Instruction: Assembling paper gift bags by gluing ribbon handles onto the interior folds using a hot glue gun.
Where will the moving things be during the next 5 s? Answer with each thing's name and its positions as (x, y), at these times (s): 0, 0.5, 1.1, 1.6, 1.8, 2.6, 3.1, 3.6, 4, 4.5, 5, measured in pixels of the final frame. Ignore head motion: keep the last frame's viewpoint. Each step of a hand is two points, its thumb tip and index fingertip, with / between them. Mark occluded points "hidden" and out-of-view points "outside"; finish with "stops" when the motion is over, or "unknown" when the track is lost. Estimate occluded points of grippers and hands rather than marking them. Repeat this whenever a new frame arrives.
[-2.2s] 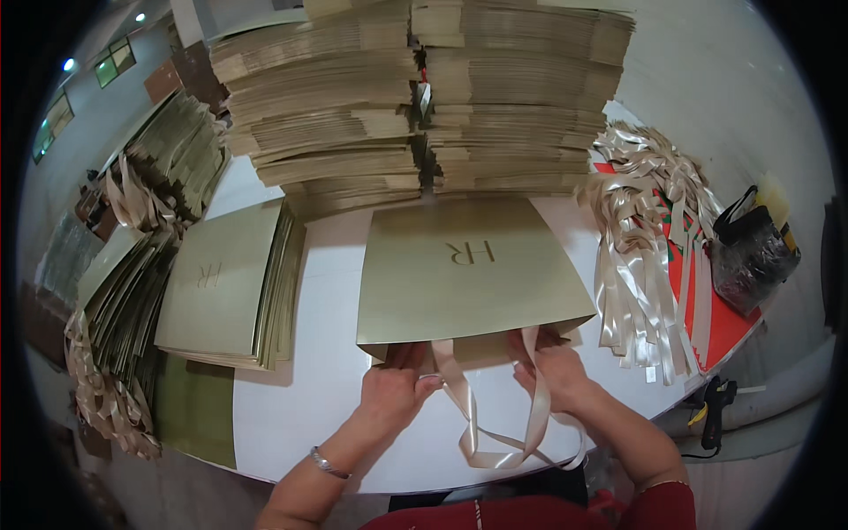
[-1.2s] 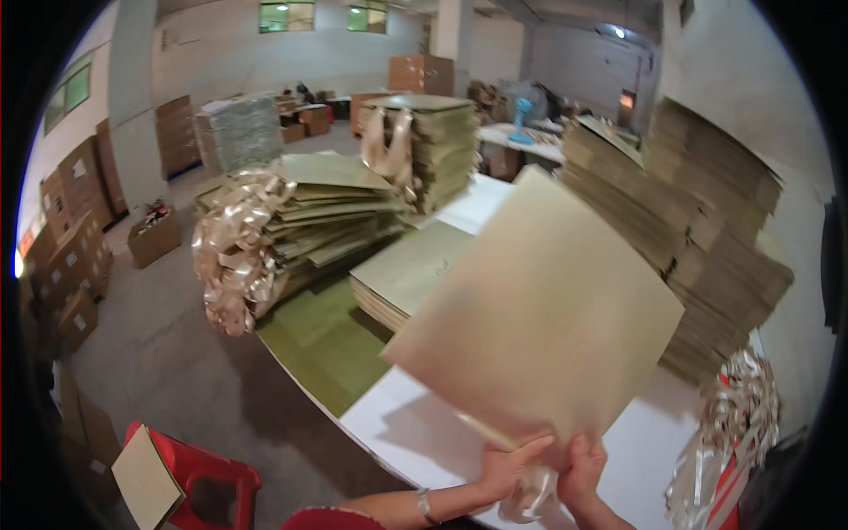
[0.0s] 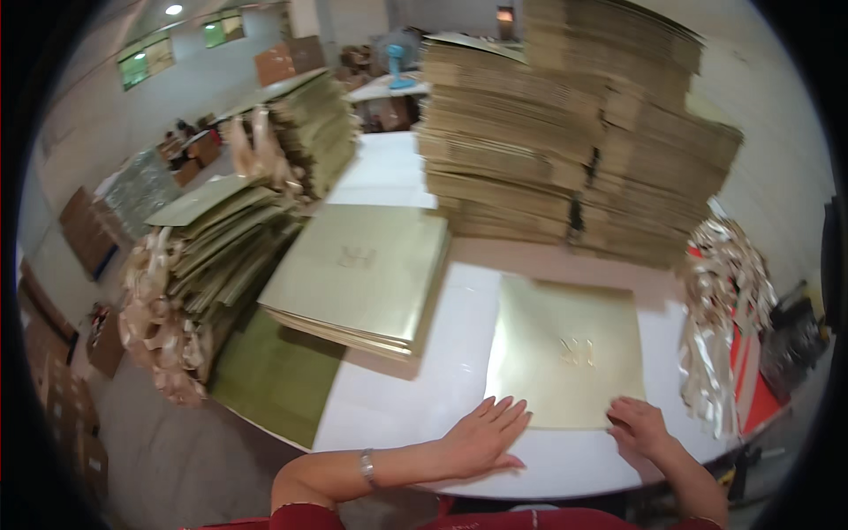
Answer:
gold paper gift bag: (567, 355) (575, 334) (557, 358) (599, 323) (582, 321) (604, 323) (604, 323) (604, 323) (604, 323) (620, 327) (614, 331)
champagne satin ribbon: hidden hidden hidden hidden hidden (697, 340) (686, 350) (590, 400) (548, 494) (557, 481) (556, 489)
left hand: (516, 464)/(524, 414) (567, 364)/(560, 356) (464, 425)/(472, 415) (490, 375)/(501, 382) (524, 379)/(533, 379) (665, 409)/(670, 388) (651, 407)/(647, 408) (392, 435)/(394, 431) (447, 389)/(443, 408) (627, 377)/(618, 373) (629, 371)/(609, 344)
right hand: (610, 428)/(609, 415) (628, 392)/(629, 380) (638, 435)/(633, 406) (683, 387)/(691, 377) (690, 331)/(692, 340) (684, 374)/(676, 374) (662, 387)/(654, 377) (686, 347)/(677, 342) (629, 399)/(620, 406) (628, 391)/(620, 400) (638, 385)/(626, 396)

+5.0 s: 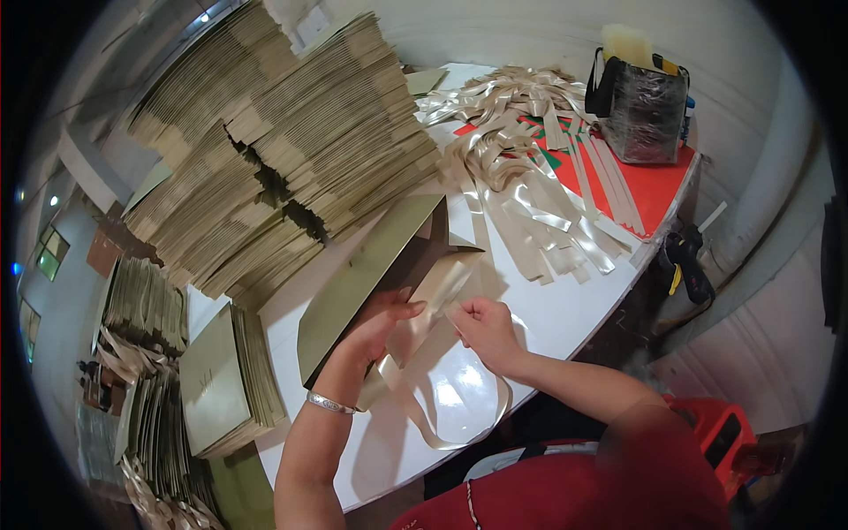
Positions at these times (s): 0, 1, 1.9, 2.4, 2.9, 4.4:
gold paper gift bag: (378, 291) (364, 303) (360, 295) (360, 298) (367, 302) (383, 289)
champagne satin ribbon: (457, 444) (457, 414) (473, 459) (476, 467) (478, 463) (505, 437)
left hand: (425, 307)/(409, 291) (443, 349)/(422, 312) (367, 378)/(375, 376) (364, 365)/(372, 374) (372, 381)/(378, 384) (384, 373)/(383, 378)
right hand: (451, 308)/(454, 323) (445, 338)/(447, 343) (357, 347)/(362, 338) (358, 348)/(367, 337) (390, 365)/(388, 364) (476, 375)/(478, 369)

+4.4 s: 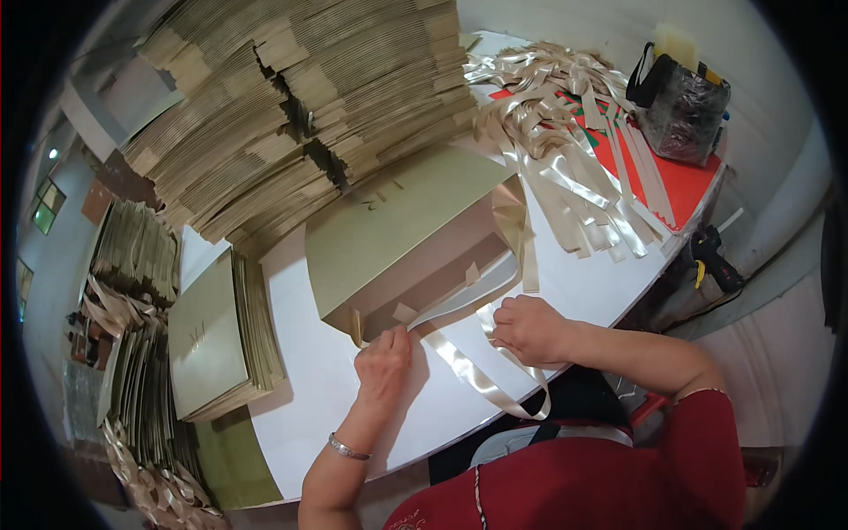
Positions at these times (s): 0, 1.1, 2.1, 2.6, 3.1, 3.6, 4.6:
champagne satin ribbon: (527, 413) (507, 433) (510, 431) (519, 429) stops
black and yellow hot glue gun: (709, 256) (704, 243) (555, 302) (556, 299) (485, 331) (462, 325) (576, 257)
left hand: (402, 335)/(401, 341) (420, 334)/(417, 323) (463, 283)/(466, 280) (420, 339)/(416, 335) (419, 353)/(418, 351) (421, 357)/(422, 357) (417, 360)/(419, 360)
right hand: (501, 345)/(503, 339) (697, 254)/(709, 239) (549, 359)/(539, 337) (561, 355)/(552, 334) (520, 381)/(504, 362) (518, 370)/(493, 343) (611, 317)/(581, 288)

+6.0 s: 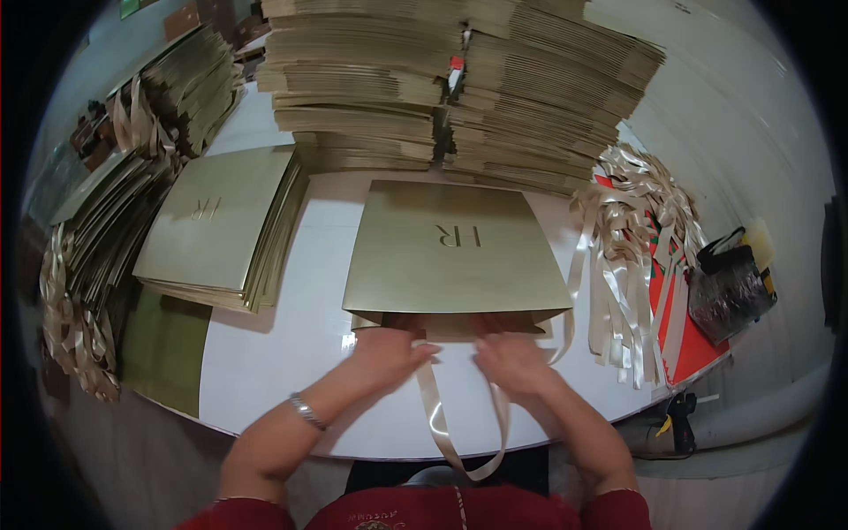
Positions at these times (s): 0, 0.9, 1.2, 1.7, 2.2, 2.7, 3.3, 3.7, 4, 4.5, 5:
gold paper gift bag: (454, 254) (450, 252) (399, 327) (422, 368) (425, 283) (431, 280) (424, 275) (424, 275) (424, 275) (438, 268) (445, 260)
champagne satin ribbon: (477, 474) (477, 474) (477, 474) (477, 474) (477, 474) (464, 225) (466, 210) stops
champagne satin ribbon: hidden hidden hidden hidden hidden (574, 351) (549, 378) (426, 386) (418, 481) (444, 451) (423, 451)
left hand: (427, 359)/(412, 331) (442, 375)/(446, 357) (418, 468)/(414, 413) (316, 485)/(311, 460) (375, 406)/(389, 394) (414, 282)/(435, 244) (439, 417)/(443, 424) (216, 356)/(224, 359) (365, 390)/(363, 394) (477, 316)/(465, 320) (480, 303)/(475, 299)
right hand: (475, 358)/(480, 346) (409, 259)/(411, 264) (422, 400)/(414, 377) (538, 456)/(538, 414) (489, 378)/(471, 370) (573, 415)/(562, 396) (658, 317)/(647, 315) (600, 345)/(593, 339) (498, 384)/(487, 390) (509, 353)/(505, 358) (490, 325)/(485, 334)

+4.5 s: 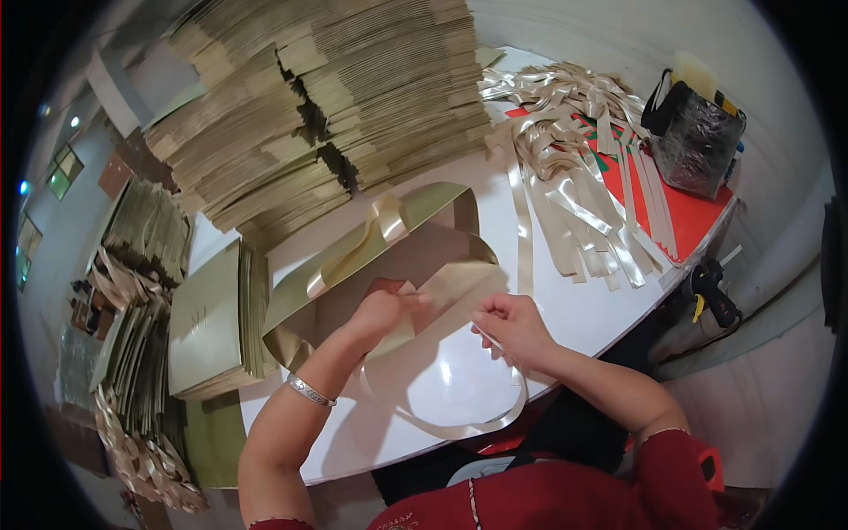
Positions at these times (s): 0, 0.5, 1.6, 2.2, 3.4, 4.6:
gold paper gift bag: (378, 276) (376, 267) (343, 294) (373, 283) (383, 277) (349, 272)
champagne satin ribbon: (457, 432) (440, 439) (453, 362) (426, 469) (424, 471) (453, 448)
left hand: (428, 298)/(423, 307) (421, 286)/(422, 285) (461, 372)/(437, 300) (332, 371)/(340, 371) (358, 371)/(350, 367) (347, 362)/(343, 353)
right hand: (473, 317)/(475, 323) (440, 301)/(446, 311) (435, 334)/(432, 351) (365, 346)/(365, 332) (375, 341)/(375, 339) (392, 400)/(390, 399)

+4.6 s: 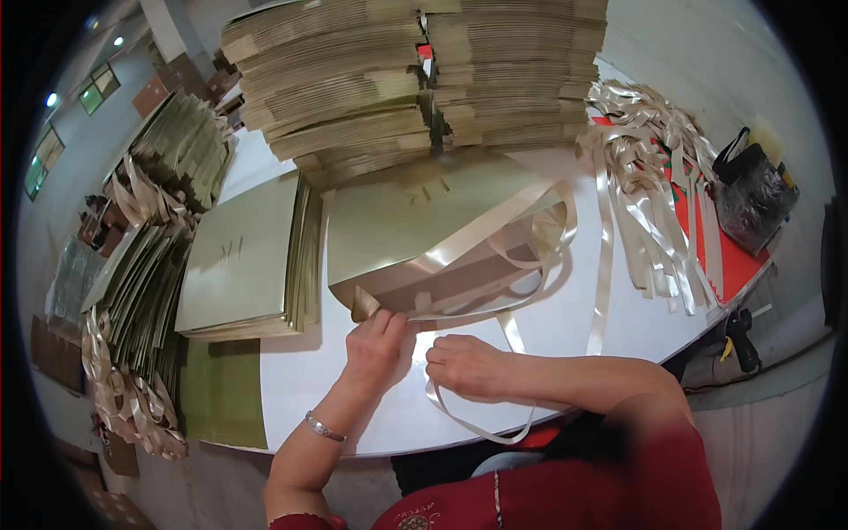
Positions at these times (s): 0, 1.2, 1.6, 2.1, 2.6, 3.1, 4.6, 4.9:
champagne satin ribbon: (556, 189) (452, 153) (462, 169) stops
champagne satin ribbon: (504, 439) (506, 443) (506, 443) (518, 444) stops
black and yellow hot glue gun: (738, 335) (738, 335) (738, 335) (732, 347) (625, 334) (583, 321) (468, 316) (565, 298)
left hand: (403, 329)/(404, 320) (423, 355)/(423, 348) (475, 324)/(477, 306) (493, 308)/(493, 297) (489, 291)/(492, 284) (487, 297)/(488, 285) (428, 368)/(428, 363) (425, 367)/(427, 363)
right hand: (444, 379)/(442, 377) (445, 121)/(456, 152) (640, 224)/(639, 227) (719, 355)/(714, 355) (610, 399)/(595, 362) (570, 385)/(566, 361) (479, 366)/(474, 352) (562, 351)/(568, 342)

